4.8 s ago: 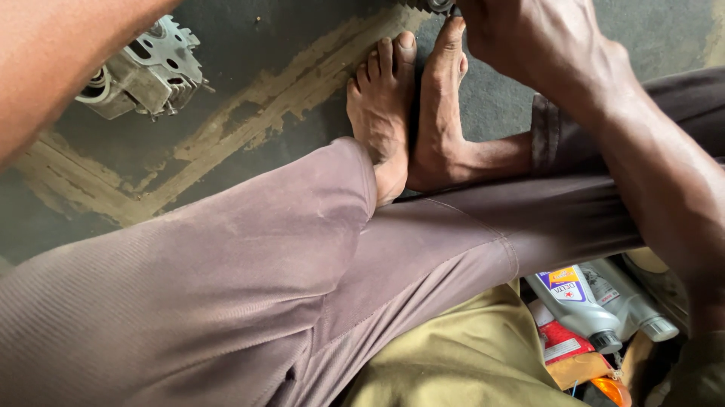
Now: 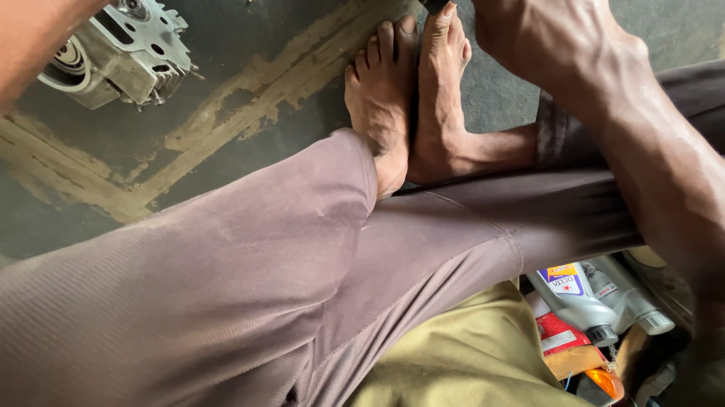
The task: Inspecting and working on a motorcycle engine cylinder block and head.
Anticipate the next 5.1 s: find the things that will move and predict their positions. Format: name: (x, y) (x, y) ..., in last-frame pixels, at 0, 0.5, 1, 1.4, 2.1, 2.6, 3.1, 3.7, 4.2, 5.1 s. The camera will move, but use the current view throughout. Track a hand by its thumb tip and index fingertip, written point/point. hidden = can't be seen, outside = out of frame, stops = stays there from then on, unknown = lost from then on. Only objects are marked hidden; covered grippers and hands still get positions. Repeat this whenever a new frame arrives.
green-handled screwdriver: hidden hidden hidden hidden (446, 56) (448, 57) (454, 60) (460, 64) (472, 68) (471, 84)

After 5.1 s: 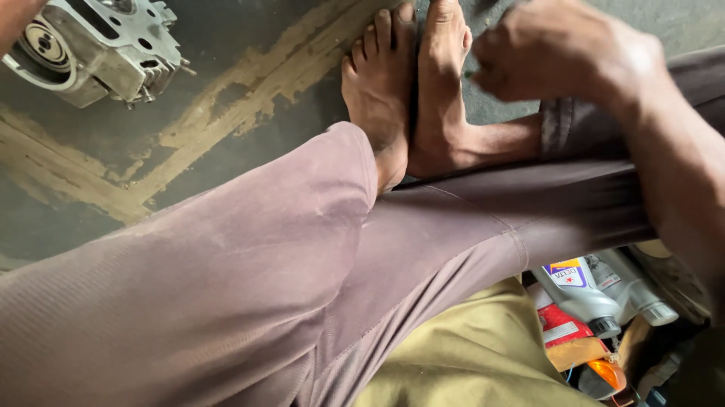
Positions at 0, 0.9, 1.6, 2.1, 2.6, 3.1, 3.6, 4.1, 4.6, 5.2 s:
green-handled screwdriver: (473, 74) (468, 95) (460, 90) (491, 70) (487, 75) (578, 65) (556, 102) (539, 79) (518, 150) (533, 122)
right hand: (479, 74)/(505, 65) (489, 87)/(475, 77) (463, 95)/(470, 80) (500, 75)/(471, 72) (511, 62)/(505, 59) (578, 72)/(561, 60) (551, 120)/(556, 107) (527, 95)/(540, 83) (511, 147)/(522, 160) (544, 95)/(535, 104)

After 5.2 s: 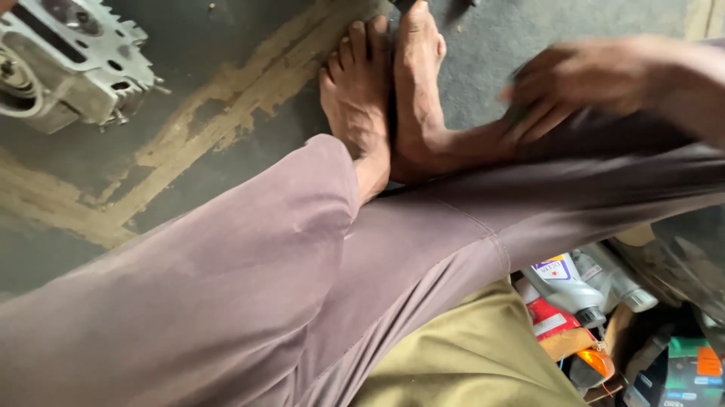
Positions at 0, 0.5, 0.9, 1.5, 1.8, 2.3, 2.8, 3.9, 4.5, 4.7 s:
green-handled screwdriver: (515, 116) (504, 123) (520, 93) (482, 26) outside outside outside outside outside outside
right hand: (524, 89)/(517, 98) (494, 105)/(487, 124) (518, 60)/(504, 74) outside outside outside outside outside outside outside

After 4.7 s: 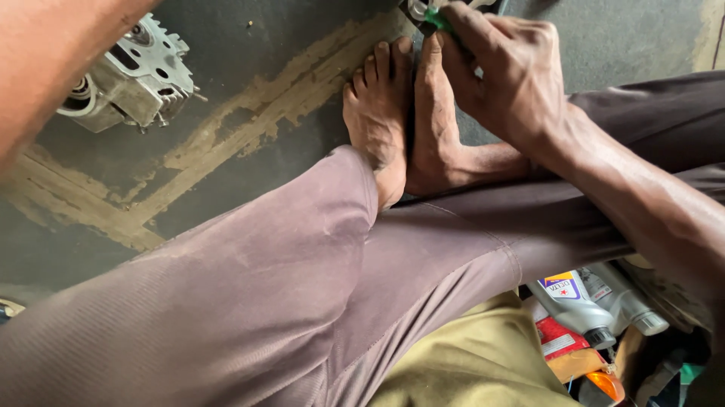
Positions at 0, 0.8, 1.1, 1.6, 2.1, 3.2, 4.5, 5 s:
right hand: (446, 33)/(444, 15) (445, 38)/(445, 17) (454, 43)/(455, 27) (446, 40)/(446, 16) (445, 42)/(447, 22) (447, 41)/(440, 27) (450, 43)/(441, 28) (433, 37)/(436, 24)

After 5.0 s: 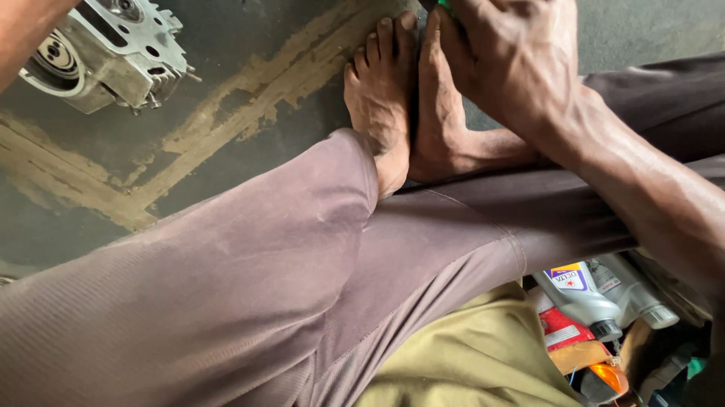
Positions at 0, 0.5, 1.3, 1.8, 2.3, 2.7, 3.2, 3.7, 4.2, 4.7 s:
green-handled screwdriver: (444, 5) (447, 4) (463, 16) (472, 22) (474, 26) (456, 22) (464, 30) (473, 23) (481, 20) (473, 21)
right hand: (438, 14)/(441, 0) (448, 24)/(451, 15) (458, 22)/(460, 13) (452, 19)/(465, 23) (458, 26)/(469, 26) (451, 24)/(464, 24) (451, 23)/(467, 27) (463, 19)/(486, 29) (468, 17)/(484, 24) (463, 15)/(473, 26)

